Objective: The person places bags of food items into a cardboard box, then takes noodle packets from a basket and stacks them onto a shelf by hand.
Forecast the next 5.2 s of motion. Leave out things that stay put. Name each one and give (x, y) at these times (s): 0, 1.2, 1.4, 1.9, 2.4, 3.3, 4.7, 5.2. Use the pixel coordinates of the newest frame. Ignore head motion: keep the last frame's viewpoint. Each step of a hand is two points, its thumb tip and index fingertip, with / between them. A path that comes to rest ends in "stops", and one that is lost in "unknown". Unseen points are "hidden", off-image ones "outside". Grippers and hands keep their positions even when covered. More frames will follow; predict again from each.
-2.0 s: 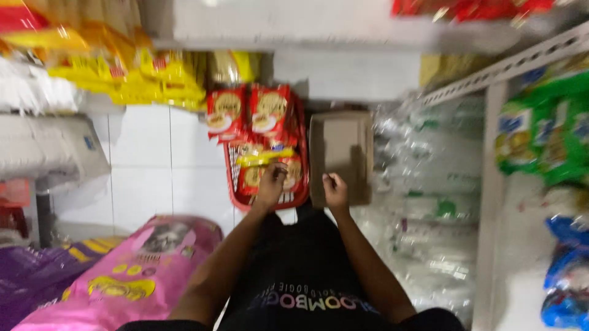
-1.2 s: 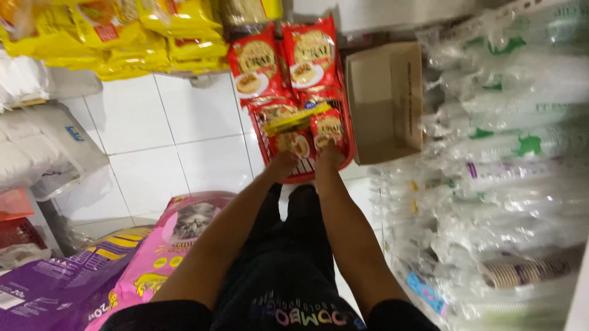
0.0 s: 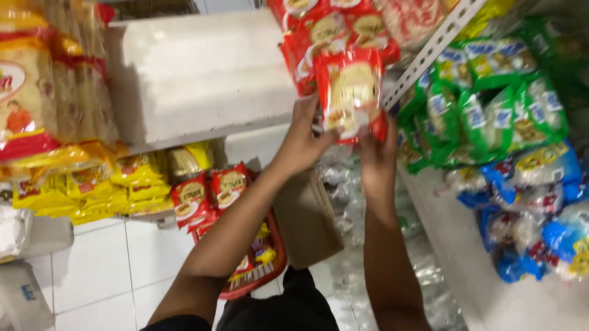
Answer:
red Urai noodle packet: (350, 92) (320, 51) (320, 51) (320, 51) (320, 51) (320, 51) hidden hidden
red Urai noodle packet: (232, 251) (232, 251) (232, 251) (232, 251) (235, 255) (280, 207) (327, 57) (327, 57)
left hand: (335, 131)/(317, 89) (302, 75)/(301, 66) (263, 193)/(265, 190) (240, 274)/(240, 268) (240, 273)/(239, 267) (278, 201)/(257, 177) (290, 28)/(281, 15) (251, 291)/(252, 287)
right hand: (363, 131)/(374, 110) (364, 49)/(364, 39) (313, 169)/(311, 171) (258, 264)/(261, 258) (244, 250)/(247, 250) (313, 223)/(328, 207) (381, 43)/(378, 44) (295, 263)/(293, 265)

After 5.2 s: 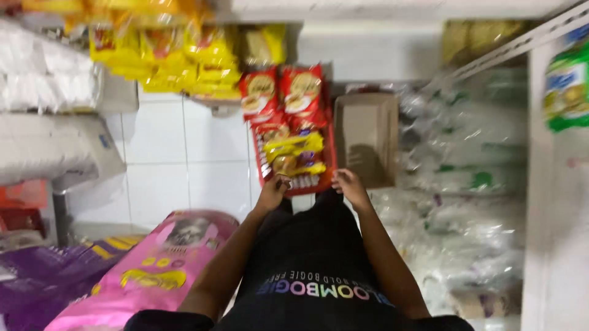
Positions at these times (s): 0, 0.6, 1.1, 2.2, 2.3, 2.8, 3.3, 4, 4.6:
red Urai noodle packet: (302, 90) (303, 86) (345, 111) outside stops
red Urai noodle packet: (260, 95) (260, 95) (260, 95) (260, 95) (260, 95) (260, 95) (264, 75) outside outside
left hand: (286, 183)/(287, 180) (269, 148)/(272, 145) (335, 120)/(333, 108) outside (435, 54)/(433, 52) (255, 110)/(245, 105) (254, 101)/(258, 89) outside outside
right hand: (336, 172)/(332, 173) (319, 101)/(319, 102) (364, 140)/(363, 134) (531, 11)/outside (444, 56)/(443, 47) (302, 104)/(302, 103) (289, 106)/(288, 107) outside (435, 40)/(437, 25)

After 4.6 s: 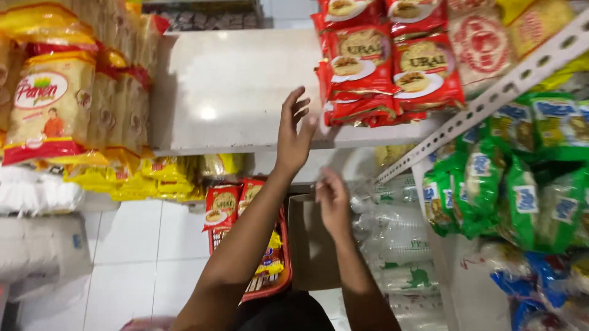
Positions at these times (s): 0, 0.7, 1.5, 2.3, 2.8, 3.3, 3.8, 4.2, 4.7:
red Urai noodle packet: (250, 195) (262, 192) (247, 206) (286, 43) (295, 31) hidden hidden hidden (288, 23)
red Urai noodle packet: hidden hidden (255, 194) (255, 194) (255, 194) (255, 194) (259, 207) (255, 225) (280, 117)
left hand: (312, 118)/(299, 92) (245, 244)/(247, 241) (229, 224)/(228, 196) (274, 70)/(269, 52) (284, 61)/(276, 46) (248, 211)/(249, 203) (236, 247)/(238, 235) (230, 243)/(235, 215) (262, 147)/(255, 114)
right hand: (319, 185)/(321, 173) (272, 212)/(279, 208) (276, 235)/(273, 234) (296, 75)/(305, 58) (290, 79)/(296, 67) (278, 215)/(280, 210) (262, 222)/(267, 225) (265, 253)/(267, 254) (300, 147)/(302, 142)

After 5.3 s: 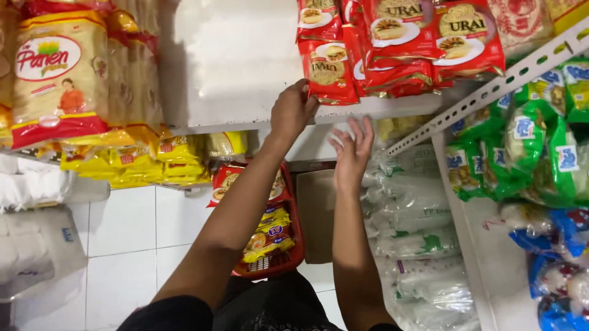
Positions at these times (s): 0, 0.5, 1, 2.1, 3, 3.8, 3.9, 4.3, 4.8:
red Urai noodle packet: (227, 184) (227, 184) (228, 189) (284, 56) (300, 5) stops
red Urai noodle packet: hidden hidden hidden hidden hidden (240, 186) (242, 186) (257, 219) (266, 167)
left hand: (313, 96)/(307, 84) (236, 200)/(237, 196) (224, 199)/(223, 190) (281, 81)/(269, 47) (266, 116)/(264, 105) (241, 209)/(228, 202) (239, 210)/(232, 204) (248, 233)/(248, 234) (261, 187)/(263, 182)
right hand: (344, 137)/(360, 121) (271, 211)/(272, 208) (236, 205)/(247, 196) (308, 95)/(321, 77) (299, 180)/(294, 178) (276, 216)/(274, 217) (276, 214)/(274, 215) (276, 217)/(275, 214) (290, 188)/(310, 167)

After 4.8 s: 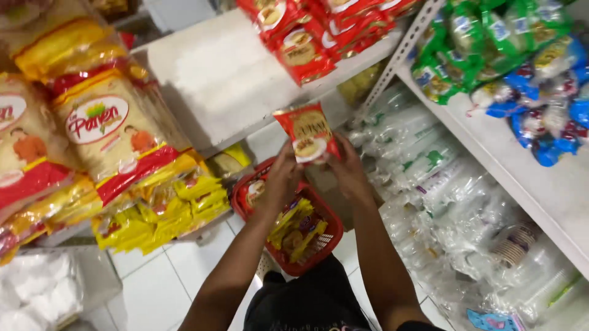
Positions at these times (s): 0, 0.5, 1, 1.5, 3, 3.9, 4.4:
red Urai noodle packet: (308, 133) (312, 42) (323, 41) stops
red Urai noodle packet: (254, 193) (254, 193) (254, 193) (254, 193) (298, 227) (304, 184) (310, 180)
left hand: (302, 161)/(302, 157) (306, 71)/(300, 61) (316, 97)/(303, 85) (275, 227)/(272, 227) (296, 247)/(293, 250) (297, 196)/(286, 179) (304, 210)/(295, 174)
right hand: (327, 150)/(333, 130) (330, 60)/(335, 49) (343, 118)/(347, 118) (320, 215)/(319, 219) (311, 224)/(309, 219) (320, 199)/(320, 185) (326, 199)/(331, 185)

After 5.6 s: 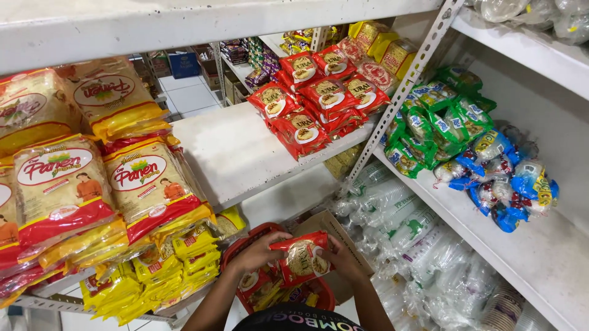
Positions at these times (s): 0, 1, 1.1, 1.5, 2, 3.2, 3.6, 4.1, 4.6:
red Urai noodle packet: (304, 258) (295, 192) (292, 185) (282, 128) (283, 89) hidden hidden hidden (281, 89)
red Urai noodle packet: (277, 246) (277, 246) (277, 246) (277, 246) (277, 246) (277, 246) (280, 249) (293, 242) (308, 124)
left hand: (287, 256)/(291, 237) (288, 212)/(271, 189) (291, 208)/(270, 179) (283, 151)/(262, 124) (284, 103)/(263, 92) (275, 283)/(268, 272) (268, 291)/(268, 286) (282, 250)/(271, 232) (301, 133)/(290, 122)
right hand: (318, 250)/(317, 237) (306, 208)/(310, 196) (305, 201)/(308, 188) (296, 156)/(300, 136) (287, 110)/(300, 86) (286, 247)/(287, 256) (285, 251)/(283, 258) (301, 260)/(296, 265) (319, 137)/(314, 149)

